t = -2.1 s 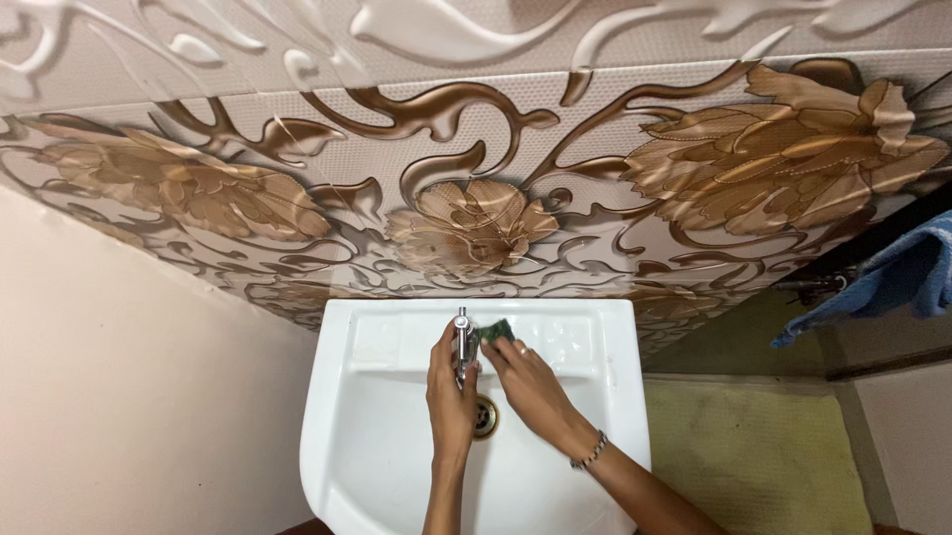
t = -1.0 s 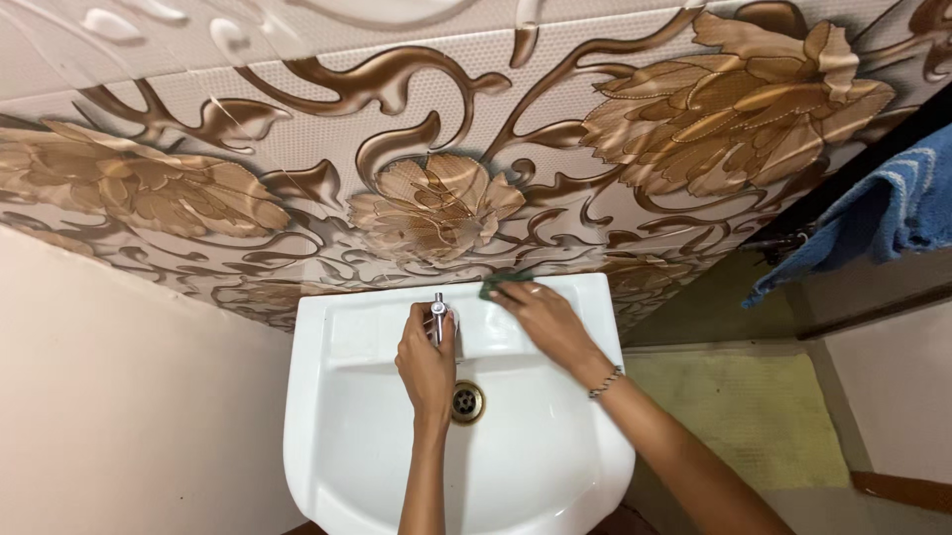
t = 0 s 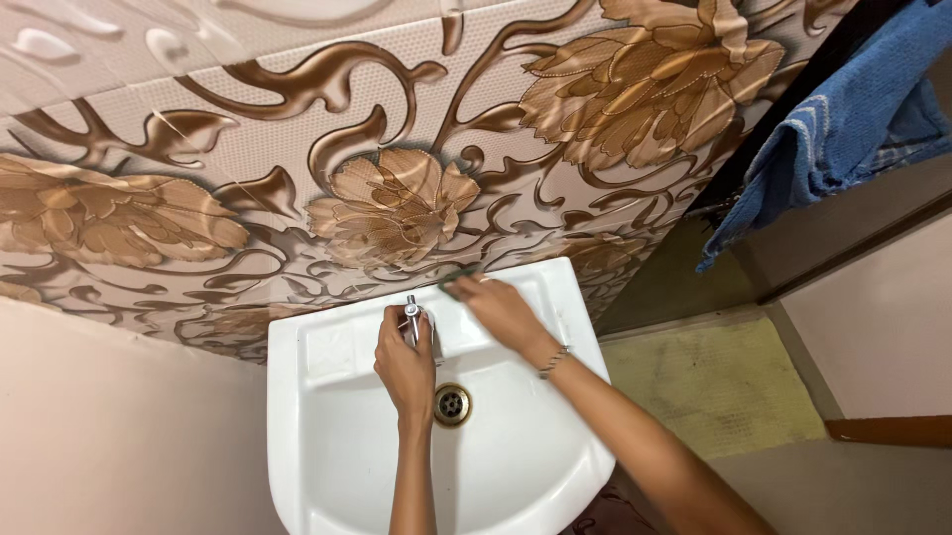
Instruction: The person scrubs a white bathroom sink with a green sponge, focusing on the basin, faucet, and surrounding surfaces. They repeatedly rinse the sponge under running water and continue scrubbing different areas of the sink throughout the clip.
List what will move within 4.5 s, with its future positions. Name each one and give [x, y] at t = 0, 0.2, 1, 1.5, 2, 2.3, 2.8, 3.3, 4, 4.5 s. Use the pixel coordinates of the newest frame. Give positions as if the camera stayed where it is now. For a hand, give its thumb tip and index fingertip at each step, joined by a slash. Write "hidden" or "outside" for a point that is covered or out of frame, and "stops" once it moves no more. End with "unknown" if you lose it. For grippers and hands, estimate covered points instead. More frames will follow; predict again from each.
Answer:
green scouring sponge: [458, 279] [524, 269] [580, 286] [622, 323] [601, 285] [622, 338] [623, 338] [628, 359] [635, 387] [578, 493]
left hand: [422, 315]/[412, 316] [421, 316]/[410, 316] [602, 339]/[596, 299] [617, 316]/[618, 297] [600, 328]/[605, 301] [621, 342]/[620, 323] [622, 355]/[619, 332] [633, 381]/[633, 355] [632, 414]/[633, 382] outside/[575, 510]
right hand: [477, 303]/[450, 283] [536, 285]/[518, 272] [621, 306]/[579, 295] [654, 339]/[621, 335] [630, 302]/[603, 296] [649, 358]/[625, 353] [648, 353]/[628, 351] [653, 366]/[624, 365] [672, 396]/[637, 399] [622, 527]/[590, 515]

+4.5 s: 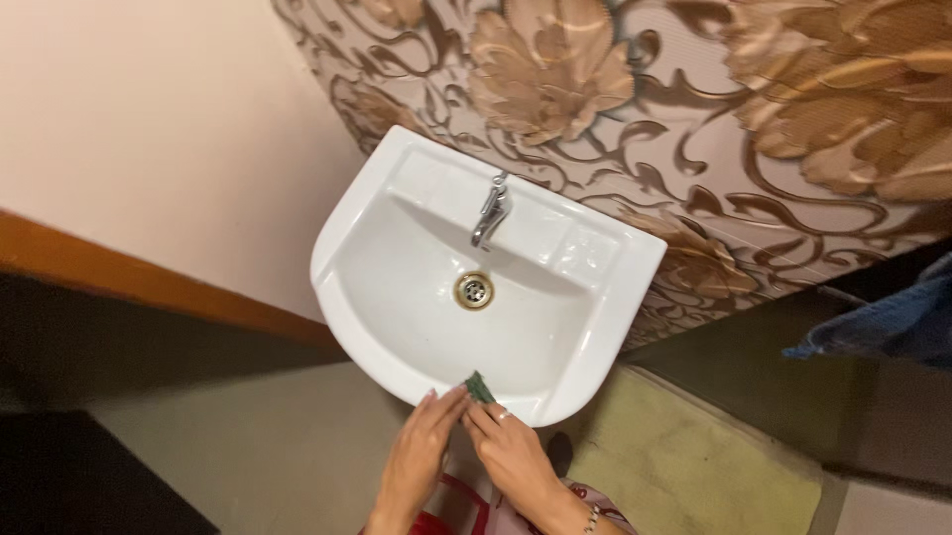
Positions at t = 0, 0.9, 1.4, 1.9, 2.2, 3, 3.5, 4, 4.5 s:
green scouring sponge: [478, 389] [337, 260] [362, 289] [483, 361] [538, 339] [539, 207] [502, 171] [504, 179] [538, 198]
left hand: [436, 435]/[464, 394] [306, 310]/[324, 266] [337, 337]/[357, 303] [465, 419]/[476, 376] [525, 401]/[530, 358] [467, 201]/[458, 165] [470, 180]/[479, 142] [468, 187]/[481, 148] [464, 170]/[488, 152]
right hand: [485, 440]/[471, 412] [364, 283]/[323, 278] [397, 310]/[351, 311] [512, 382]/[471, 381] [561, 374]/[538, 365] [534, 218]/[546, 204] [479, 186]/[491, 158] [493, 200]/[491, 167] [522, 207]/[523, 194]

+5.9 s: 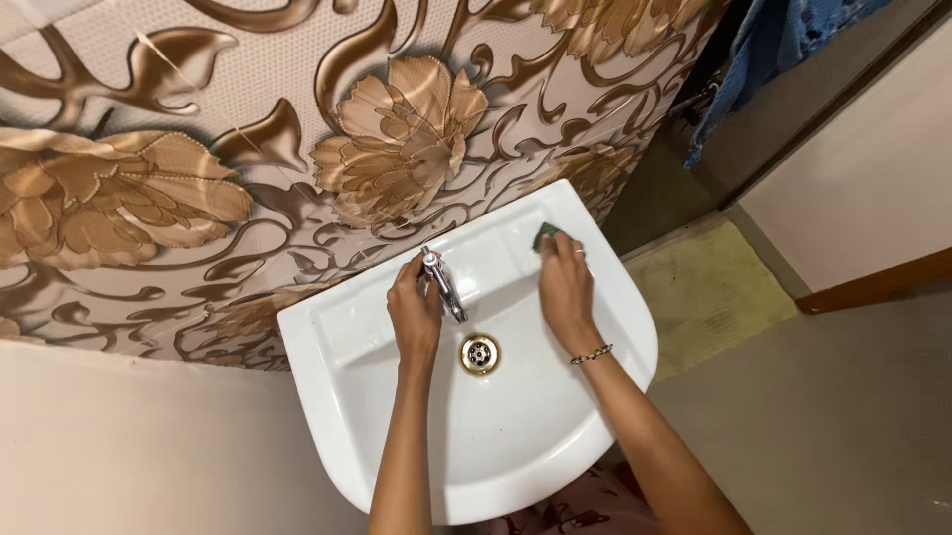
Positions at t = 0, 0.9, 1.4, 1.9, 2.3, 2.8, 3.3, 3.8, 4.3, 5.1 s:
green scouring sponge: [547, 238] [566, 183] [449, 227] [562, 185] [606, 232] [630, 294] [500, 222] [449, 251] [470, 293] [391, 340]
left hand: [433, 280]/[433, 253] [433, 273]/[430, 245] [435, 272]/[428, 244] [435, 272]/[435, 247] [438, 277]/[436, 251] [437, 284]/[435, 254] [436, 297]/[418, 264] [401, 333]/[392, 308] [373, 357]/[365, 335] [366, 365]/[370, 339]
right hand: [543, 253]/[544, 241] [564, 194]/[558, 179] [462, 252]/[443, 238] [585, 200]/[559, 187] [617, 247]/[605, 238] [657, 325]/[623, 296] [507, 236]/[498, 216] [466, 271]/[445, 251] [475, 334]/[468, 299] [403, 380]/[393, 333]

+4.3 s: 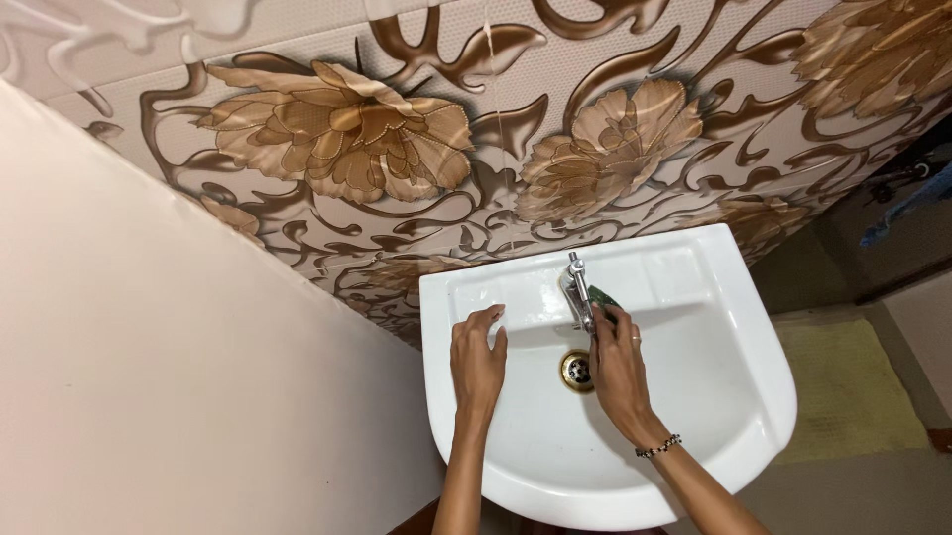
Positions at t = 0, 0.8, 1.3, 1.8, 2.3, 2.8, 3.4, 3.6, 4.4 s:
green scouring sponge: [602, 303] [519, 323] [532, 296] [461, 292] [463, 313] [458, 293] [461, 298] [466, 293] [496, 285]
left hand: [502, 332]/[499, 310] [496, 337]/[505, 316] [522, 332]/[528, 301] [453, 333]/[455, 298] [465, 369]/[459, 328] [457, 345]/[454, 309] [461, 340]/[458, 309] [469, 338]/[463, 302] [489, 328]/[492, 298]
right hand: [595, 343]/[598, 309] [515, 363]/[520, 318] [547, 334]/[544, 295] [469, 331]/[467, 296] [484, 351]/[466, 316] [475, 333]/[459, 298] [476, 334]/[463, 305] [483, 334]/[469, 300] [508, 320]/[495, 290]

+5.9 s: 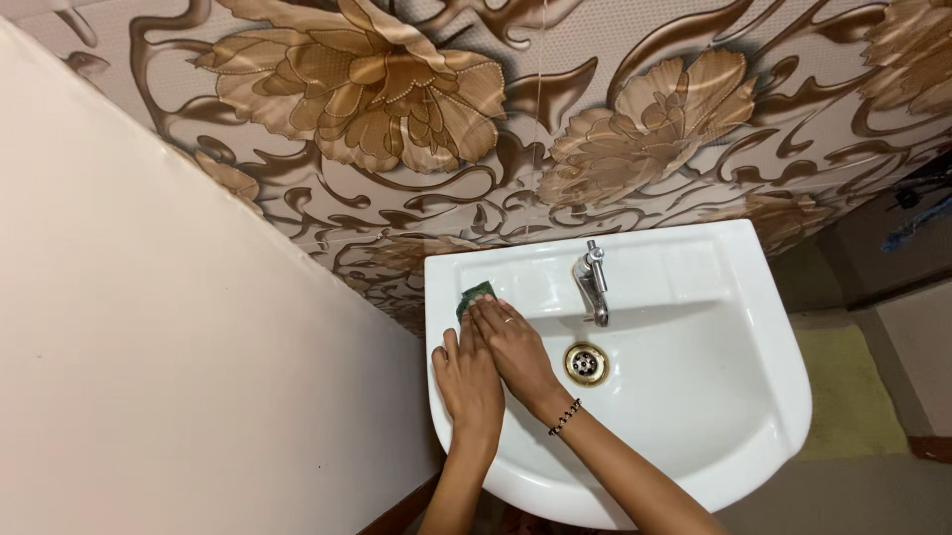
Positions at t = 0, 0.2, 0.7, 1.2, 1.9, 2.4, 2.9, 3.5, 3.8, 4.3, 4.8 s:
green scouring sponge: [476, 300] [471, 287] [471, 299] [466, 273] [512, 267] [506, 240] [422, 242] [514, 227] [438, 241] [470, 268] [579, 310]
left hand: [480, 360]/[472, 330] [474, 348]/[465, 314] [482, 362]/[469, 321] [444, 326]/[460, 293] [488, 330]/[505, 283] [493, 306]/[499, 261] [410, 303]/[413, 257] [485, 284]/[501, 240] [425, 296]/[432, 250] [438, 323]/[459, 283] [548, 342]/[574, 313]
right hand: [491, 340]/[475, 304] [484, 324]/[470, 293] [485, 336]/[470, 303] [481, 301]/[471, 280] [534, 300]/[518, 270] [522, 278]/[507, 238] [431, 273]/[424, 247] [523, 262]/[516, 228] [455, 270]/[442, 241] [488, 302]/[480, 277] [612, 351]/[597, 315]

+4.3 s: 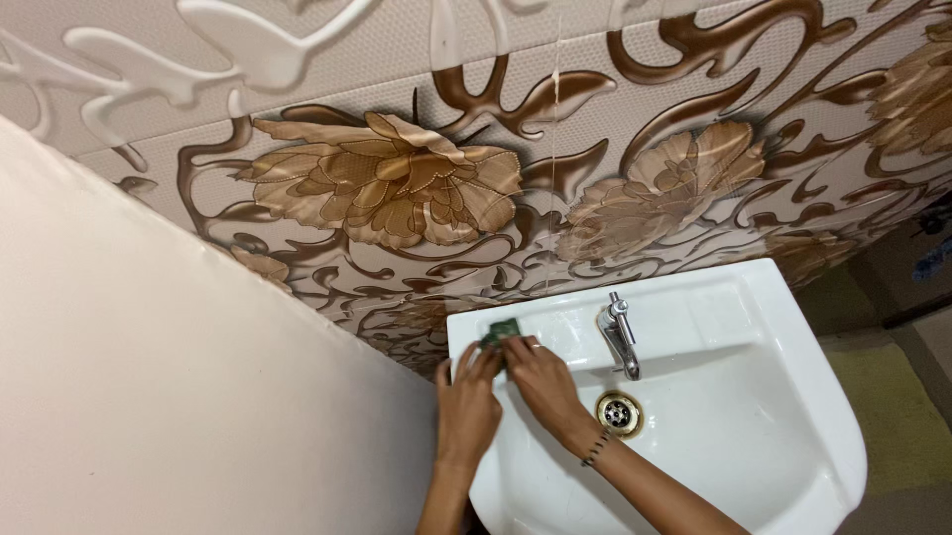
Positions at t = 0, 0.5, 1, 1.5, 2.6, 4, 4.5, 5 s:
green scouring sponge: [501, 334] [615, 375] [703, 314] [624, 287] [619, 285] [575, 301] [509, 315] [591, 299]
left hand: [473, 393]/[491, 351] [586, 410]/[611, 379] [612, 359]/[611, 346] [599, 312]/[599, 295] [612, 298]/[615, 280] [562, 313]/[575, 295] [505, 320]/[510, 306] [581, 313]/[589, 297]
right hand: [521, 367]/[511, 342] [653, 415]/[634, 379] [715, 321]/[708, 306] [652, 308]/[640, 292] [670, 293]/[664, 282] [691, 287]/[680, 276] [676, 290]/[666, 279] [681, 294]/[670, 284]

